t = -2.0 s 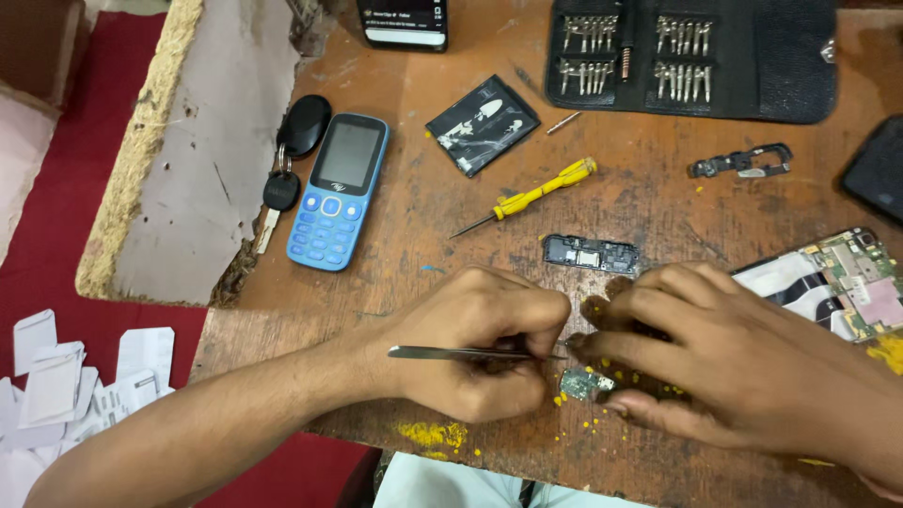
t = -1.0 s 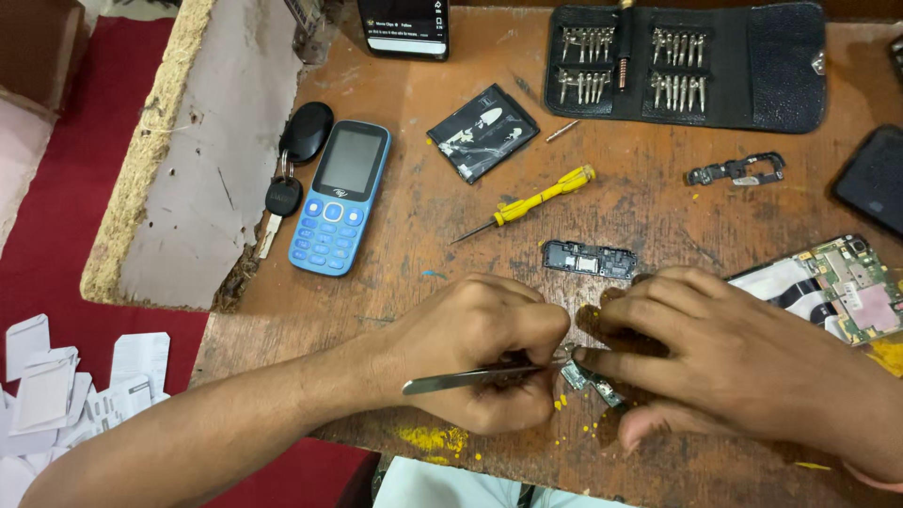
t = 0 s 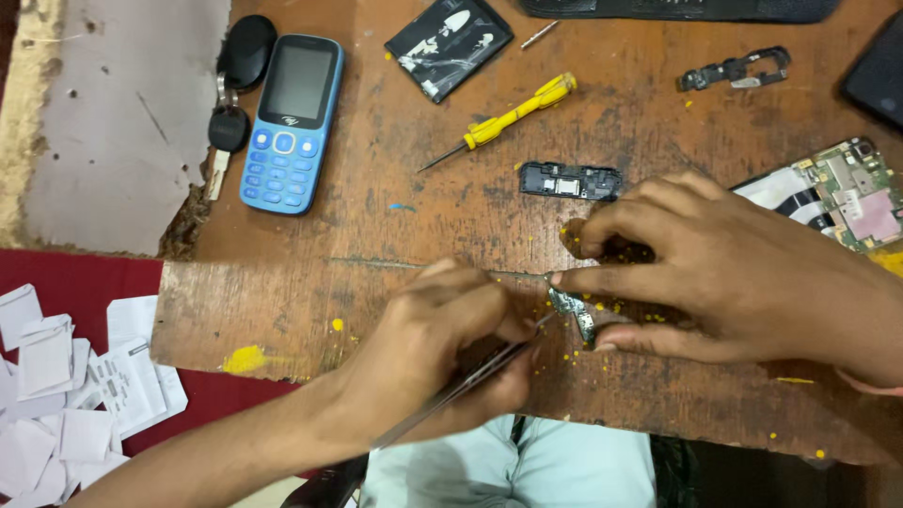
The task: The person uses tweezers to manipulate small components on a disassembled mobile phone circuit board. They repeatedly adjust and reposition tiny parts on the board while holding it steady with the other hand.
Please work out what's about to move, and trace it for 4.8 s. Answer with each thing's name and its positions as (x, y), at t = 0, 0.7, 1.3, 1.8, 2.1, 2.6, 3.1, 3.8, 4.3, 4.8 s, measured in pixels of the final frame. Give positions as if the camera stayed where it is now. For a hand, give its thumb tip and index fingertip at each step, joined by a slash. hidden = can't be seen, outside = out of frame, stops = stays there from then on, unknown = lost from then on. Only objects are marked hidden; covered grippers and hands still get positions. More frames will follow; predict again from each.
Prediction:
metal tweezers: (466, 384) (464, 365) (473, 359) (473, 364) (470, 367) (460, 357) (460, 359) (455, 321) (444, 287) (475, 272)
small green circuit board: (574, 310) (568, 307) (566, 308) (567, 307) (565, 307) (569, 307) (569, 307) (546, 320) (542, 341) (553, 349)
left hand: (518, 363)/(509, 346) (526, 361)/(527, 333) (539, 353)/(530, 337) (529, 355)/(527, 334) (529, 364)/(528, 335) (521, 344)/(515, 319) (524, 348)/(516, 324) (513, 338)/(492, 313) (505, 338)/(470, 310) (518, 351)/(502, 321)
right hand: (608, 355)/(569, 286) (603, 354)/(566, 282) (601, 360)/(572, 287) (600, 358)/(572, 285) (601, 359)/(572, 286) (610, 418)/(589, 333) (607, 424)/(615, 354) (585, 344)/(608, 318) (621, 345)/(581, 315) (562, 402)/(584, 311)

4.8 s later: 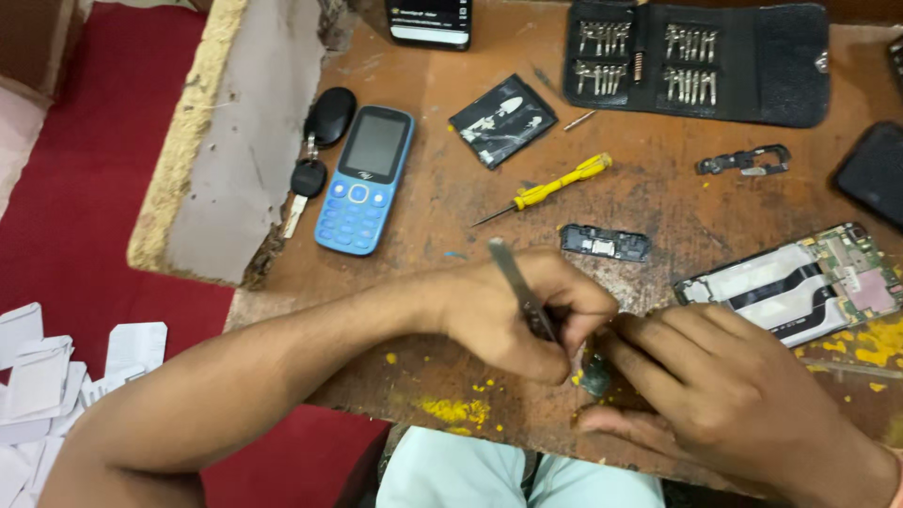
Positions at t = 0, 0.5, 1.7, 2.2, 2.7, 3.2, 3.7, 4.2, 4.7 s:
metal tweezers: (529, 303) (531, 315) (521, 349) (534, 357) (531, 358) (530, 356) stops
small green circuit board: (594, 373) (610, 378) (615, 354) (614, 358) (610, 363) stops
right hand: (595, 427)/(615, 348) (612, 429)/(608, 343) (630, 400)/(624, 337) stops

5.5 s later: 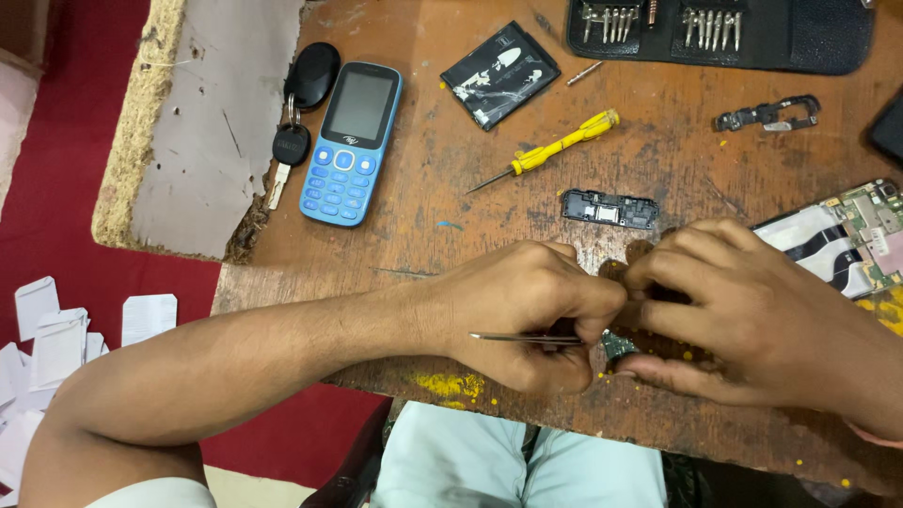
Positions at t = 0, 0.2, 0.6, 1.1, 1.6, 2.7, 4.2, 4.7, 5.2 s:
metal tweezers: (535, 339) (534, 348) (525, 361) (517, 366) (505, 330) (509, 334) (518, 364) (528, 304) (524, 310)
small green circuit board: (617, 343) (618, 346) (621, 350) (616, 341) (611, 328) (607, 328) (609, 334) (601, 309) (599, 299)
left hand: (577, 363)/(561, 340) (577, 363)/(565, 339) (575, 378)/(565, 352) (557, 360)/(558, 340) (562, 338)/(553, 320) (570, 349)/(551, 328) (588, 351)/(570, 346) (570, 306)/(566, 277) (562, 312)/(552, 292)
right hand: (636, 379)/(638, 327) (636, 380)/(641, 325) (642, 389)/(644, 328) (636, 383)/(619, 300) (631, 373)/(614, 291) (629, 373)/(614, 299) (622, 374)/(607, 287) (621, 341)/(627, 271) (628, 312)/(651, 284)

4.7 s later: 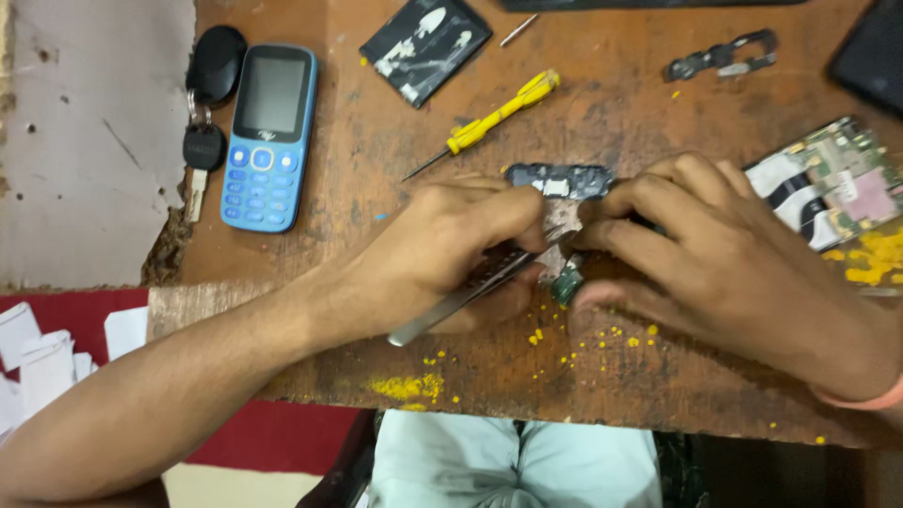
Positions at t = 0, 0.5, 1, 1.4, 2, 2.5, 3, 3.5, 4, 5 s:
metal tweezers: (480, 286) (477, 293) (473, 295) (478, 303) (480, 299) (480, 298) (481, 299) (474, 295) (475, 292) (478, 313)
small green circuit board: (567, 281) (564, 270) (563, 266) stops
left hand: (527, 284)/(516, 254) (520, 291)/(504, 271) (527, 292)/(510, 271) (530, 298)/(516, 275) (535, 299)/(516, 278) (537, 299)/(516, 275) (539, 300)/(517, 276) (533, 292)/(515, 267) (533, 292)/(519, 270) (534, 303)/(517, 279)
right hand: (591, 314)/(592, 237) (595, 282)/(618, 249) (601, 274)/(617, 245) (602, 278)/(600, 239) (602, 278)/(601, 241) (600, 277)/(604, 240) (599, 278)/(593, 237) (600, 273)/(604, 238) (603, 273)/(605, 246) (599, 281)/(583, 242)

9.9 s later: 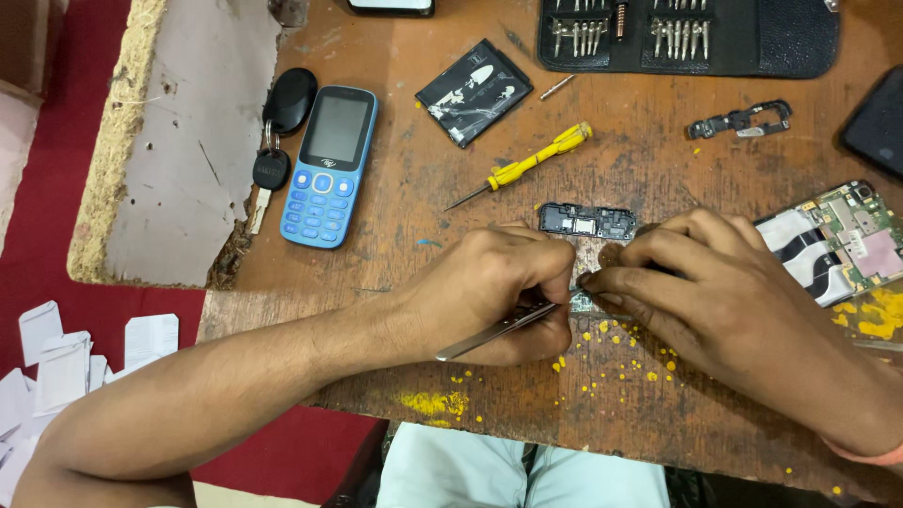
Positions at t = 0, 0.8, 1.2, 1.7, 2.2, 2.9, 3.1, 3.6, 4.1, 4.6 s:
metal tweezers: (505, 327) (505, 325) (505, 326) (505, 326) (505, 329) (503, 331) (504, 331) (503, 337) (502, 334) (504, 346)

